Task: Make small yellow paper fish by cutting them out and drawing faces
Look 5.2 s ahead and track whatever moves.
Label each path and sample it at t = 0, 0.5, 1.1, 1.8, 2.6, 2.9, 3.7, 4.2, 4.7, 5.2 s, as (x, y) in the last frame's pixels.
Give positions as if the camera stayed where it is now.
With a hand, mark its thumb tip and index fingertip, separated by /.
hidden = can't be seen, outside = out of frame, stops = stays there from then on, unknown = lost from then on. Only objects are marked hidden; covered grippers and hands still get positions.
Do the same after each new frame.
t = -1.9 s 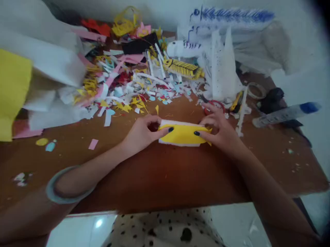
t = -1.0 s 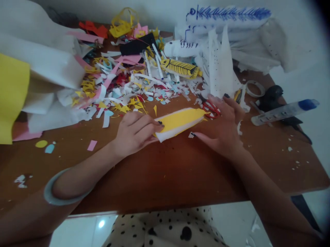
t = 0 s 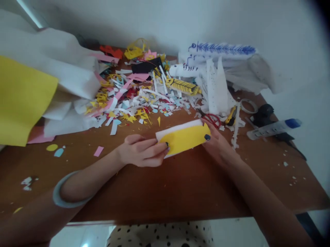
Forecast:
yellow paper fish on white foam block: (183, 137) (187, 133) (185, 136) (183, 129) (160, 126) (159, 126) (156, 121) (155, 121) (158, 124) (159, 126)
red-handled scissors: (210, 119) (210, 119) (210, 119) (210, 119) (212, 121) (209, 121) (203, 128) (190, 151) (188, 153) (191, 152)
left hand: (163, 149)/(160, 158) (154, 129)/(158, 108) (169, 139)/(163, 118) (171, 137)/(170, 118) (161, 123)/(159, 120) (158, 122)/(160, 120) (160, 124)/(160, 121) (164, 130)/(163, 123) (168, 133)/(168, 128) (170, 133)/(168, 129)
right hand: (203, 134)/(199, 118) (201, 135)/(201, 119) (196, 138)/(200, 120) (195, 138)/(197, 123) (213, 126)/(211, 122) (214, 126)/(213, 121) (198, 133)/(198, 129) (183, 156)/(185, 151) (184, 156)/(187, 151) (186, 153)/(188, 152)

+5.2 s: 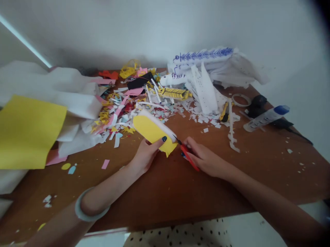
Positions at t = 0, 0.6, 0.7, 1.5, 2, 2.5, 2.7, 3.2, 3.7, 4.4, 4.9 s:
red-handled scissors: (186, 152) (185, 150) (186, 150) (191, 139) (193, 126) stops
yellow utility knife: (224, 112) (224, 112) (224, 112) (224, 112) (224, 112) (228, 108) (228, 106) (236, 108) (223, 118) (199, 134) (201, 134)
left hand: (165, 138)/(164, 134) (164, 138)/(164, 133) (164, 137)/(163, 133) (160, 136)/(159, 131) (163, 139)/(161, 133) (163, 139)/(163, 134) (163, 139)/(162, 134) (162, 138)/(162, 134) (163, 138)/(163, 134) (160, 135)/(160, 132) (160, 135)/(160, 132)
right hand: (184, 154)/(186, 152) (185, 150)/(185, 151) (186, 150)/(185, 151) (192, 142)/(192, 139) (214, 118)/(212, 116) (225, 117)/(227, 114) (229, 117)/(230, 111) (236, 113)/(234, 110) unknown

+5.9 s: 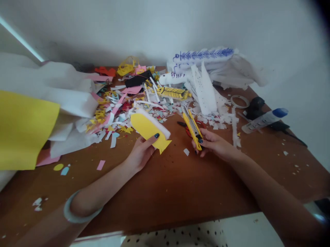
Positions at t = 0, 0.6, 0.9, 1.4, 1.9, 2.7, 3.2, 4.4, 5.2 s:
yellow paper fish on white foam block: (151, 130) (152, 130) (153, 131) (149, 129) (152, 131) (152, 131) (148, 130) (149, 131) (171, 151)
yellow utility knife: (193, 129) (195, 136) (196, 134) (197, 132) (196, 133) (185, 147) (185, 145) (186, 146) (198, 132)
left hand: (158, 136)/(158, 132) (159, 137)/(160, 132) (159, 137)/(160, 133) (151, 137)/(157, 135) (153, 135)/(157, 135) (154, 137)/(156, 136) (151, 136)/(154, 136) (157, 142)/(160, 136) (155, 143)/(162, 140)
right hand: (197, 139)/(194, 137) (198, 142)/(191, 134) (199, 136)/(193, 134) (202, 135)/(195, 133) (201, 138)/(193, 129) (192, 153)/(181, 143) (192, 151)/(181, 141) (193, 153)/(185, 140) (198, 135)/(196, 126)

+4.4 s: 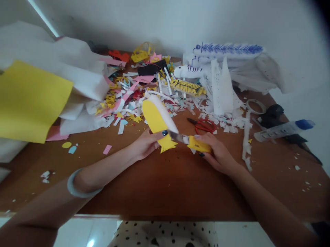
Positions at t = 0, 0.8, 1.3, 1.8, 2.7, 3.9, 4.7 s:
yellow paper fish on white foam block: (159, 122) (179, 146) (191, 132) (179, 140) (179, 143) (194, 128) (193, 128)
yellow utility knife: (196, 143) (210, 132) (198, 119) stops
left hand: (167, 135)/(169, 129) (163, 136)/(171, 133) (165, 135)/(165, 115) (173, 133)/(173, 130) (174, 135)/(173, 132) (185, 153)/(180, 145) (186, 155)/(178, 145)
right hand: (201, 152)/(196, 137) (209, 134)/(207, 125) (201, 144)/(204, 123) (191, 151)/(193, 129) (185, 159)/(188, 132) (194, 148)/(196, 126) (192, 150)/(195, 129)

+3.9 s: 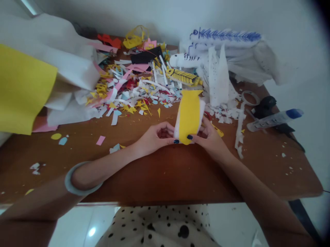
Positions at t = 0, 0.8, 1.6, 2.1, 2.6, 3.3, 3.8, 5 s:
yellow paper fish on white foam block: (189, 117) (188, 118) (196, 130) (198, 131) (198, 131) (195, 131) (181, 126) (185, 129)
left hand: (179, 142)/(175, 135) (181, 144)/(173, 135) (182, 151)/(179, 143) (183, 152)/(180, 144) (187, 156)/(181, 145) (185, 146)/(176, 140) (158, 127)/(160, 129) (169, 123)/(164, 119)
right hand: (188, 137)/(191, 116) (187, 139)/(190, 119) (203, 124)/(206, 110) (204, 122)/(210, 111) (205, 120)/(212, 111) (204, 121)/(211, 112) (210, 119)/(196, 118) (196, 133)/(198, 116)

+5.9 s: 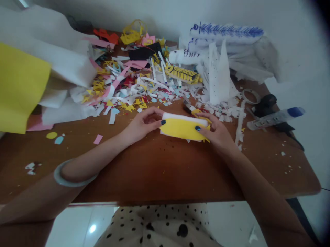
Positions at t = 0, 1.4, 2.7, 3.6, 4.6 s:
yellow paper fish on white foam block: (184, 128) (183, 135) (178, 120) (171, 111) (165, 109)
yellow utility knife: (200, 115) (200, 115) (205, 121) (181, 132) (182, 132)
left hand: (167, 123)/(165, 118) (167, 139)/(166, 131) (164, 128)/(159, 124) (158, 124)/(155, 114) (155, 117)/(149, 117)
right hand: (196, 128)/(197, 116) (200, 140)/(196, 131) (204, 126)/(205, 117) (190, 140)/(183, 126) (188, 142)/(184, 127)

